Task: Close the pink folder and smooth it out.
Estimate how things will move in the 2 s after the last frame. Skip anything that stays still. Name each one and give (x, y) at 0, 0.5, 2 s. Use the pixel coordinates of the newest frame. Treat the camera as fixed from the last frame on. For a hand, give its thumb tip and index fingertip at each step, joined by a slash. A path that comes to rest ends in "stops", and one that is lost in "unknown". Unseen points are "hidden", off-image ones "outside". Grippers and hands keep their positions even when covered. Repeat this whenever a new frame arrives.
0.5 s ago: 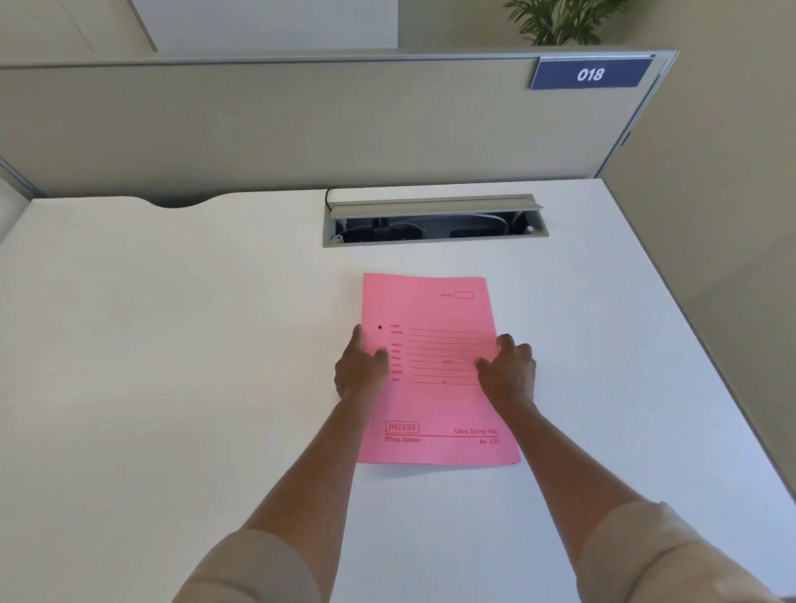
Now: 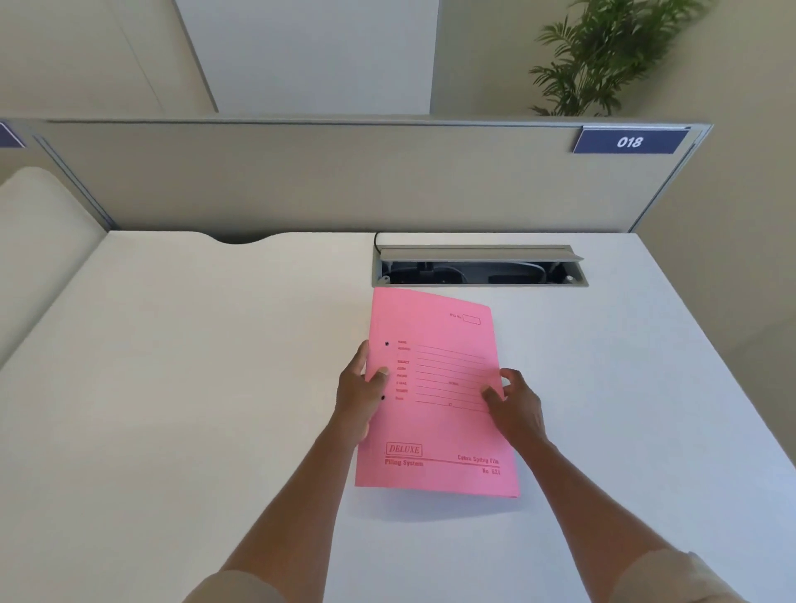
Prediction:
pink folder: (435, 388) (352, 348) (324, 290)
left hand: (379, 367)/(365, 342) (302, 332)/(290, 309) (297, 285)/(286, 265)
right hand: (483, 388)/(496, 372) (410, 343)/(417, 321) (353, 291)/(363, 279)

